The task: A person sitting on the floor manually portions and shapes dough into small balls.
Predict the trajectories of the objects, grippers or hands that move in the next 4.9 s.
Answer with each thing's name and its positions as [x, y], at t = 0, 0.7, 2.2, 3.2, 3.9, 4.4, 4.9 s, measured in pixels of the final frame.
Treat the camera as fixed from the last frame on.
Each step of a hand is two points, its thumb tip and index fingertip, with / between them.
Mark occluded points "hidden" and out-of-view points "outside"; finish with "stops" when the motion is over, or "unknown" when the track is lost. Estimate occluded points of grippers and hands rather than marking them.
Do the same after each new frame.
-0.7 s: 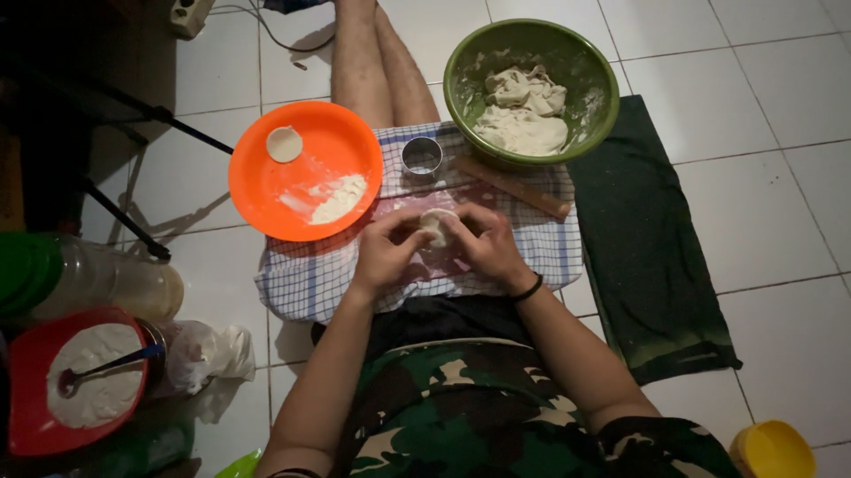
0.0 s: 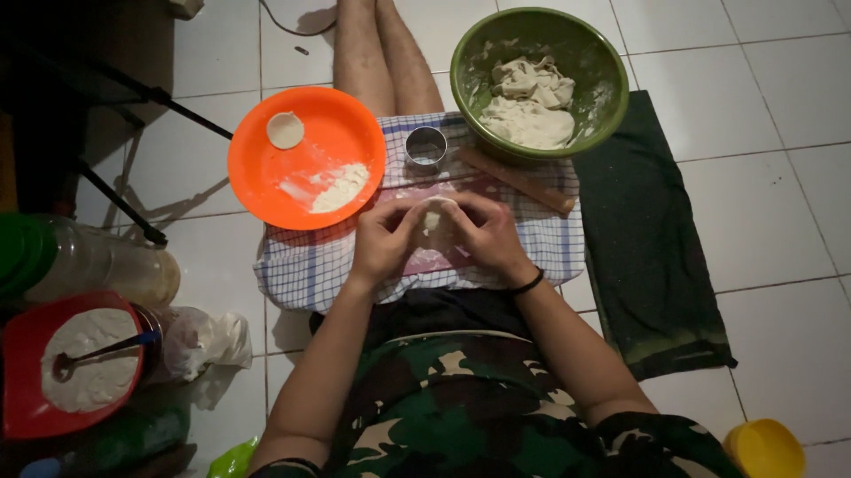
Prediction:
left hand: [425, 207]/[427, 208] [427, 214]/[424, 197] [443, 223]/[433, 205] [430, 220]/[426, 210] [441, 222]/[434, 200] [439, 229]/[433, 216] [436, 221]/[430, 215]
right hand: [442, 208]/[437, 201] [430, 230]/[431, 204] [444, 214]/[440, 209] [438, 225]/[439, 212] [437, 225]/[438, 199] [439, 225]/[438, 219] [430, 229]/[431, 197]

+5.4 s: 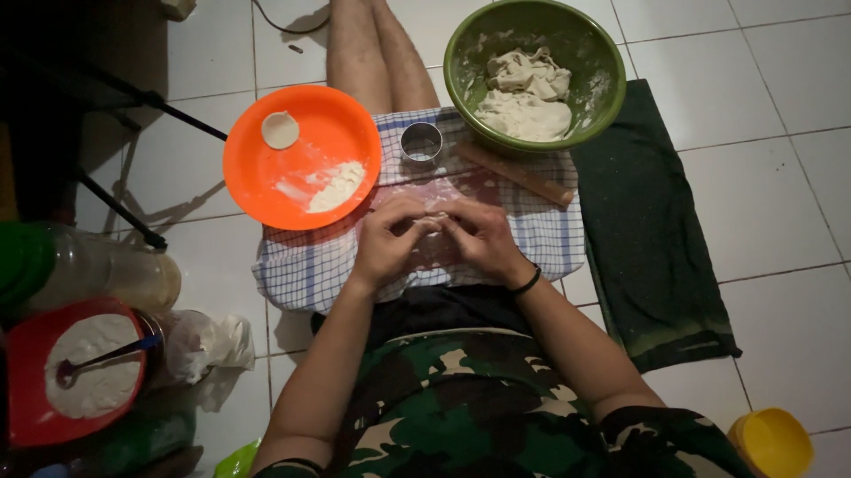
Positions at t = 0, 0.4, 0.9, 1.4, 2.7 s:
small piece of white dough: [432, 219] [427, 206] [440, 206] [437, 211] [418, 207]
left hand: [438, 224]/[430, 216] [427, 210]/[424, 204] [438, 225]/[435, 204] [439, 225]/[432, 211] [412, 211]/[414, 199]
right hand: [438, 222]/[430, 212] [433, 221]/[428, 186] [438, 214]/[437, 197] [435, 221]/[432, 202] [433, 230]/[427, 204]

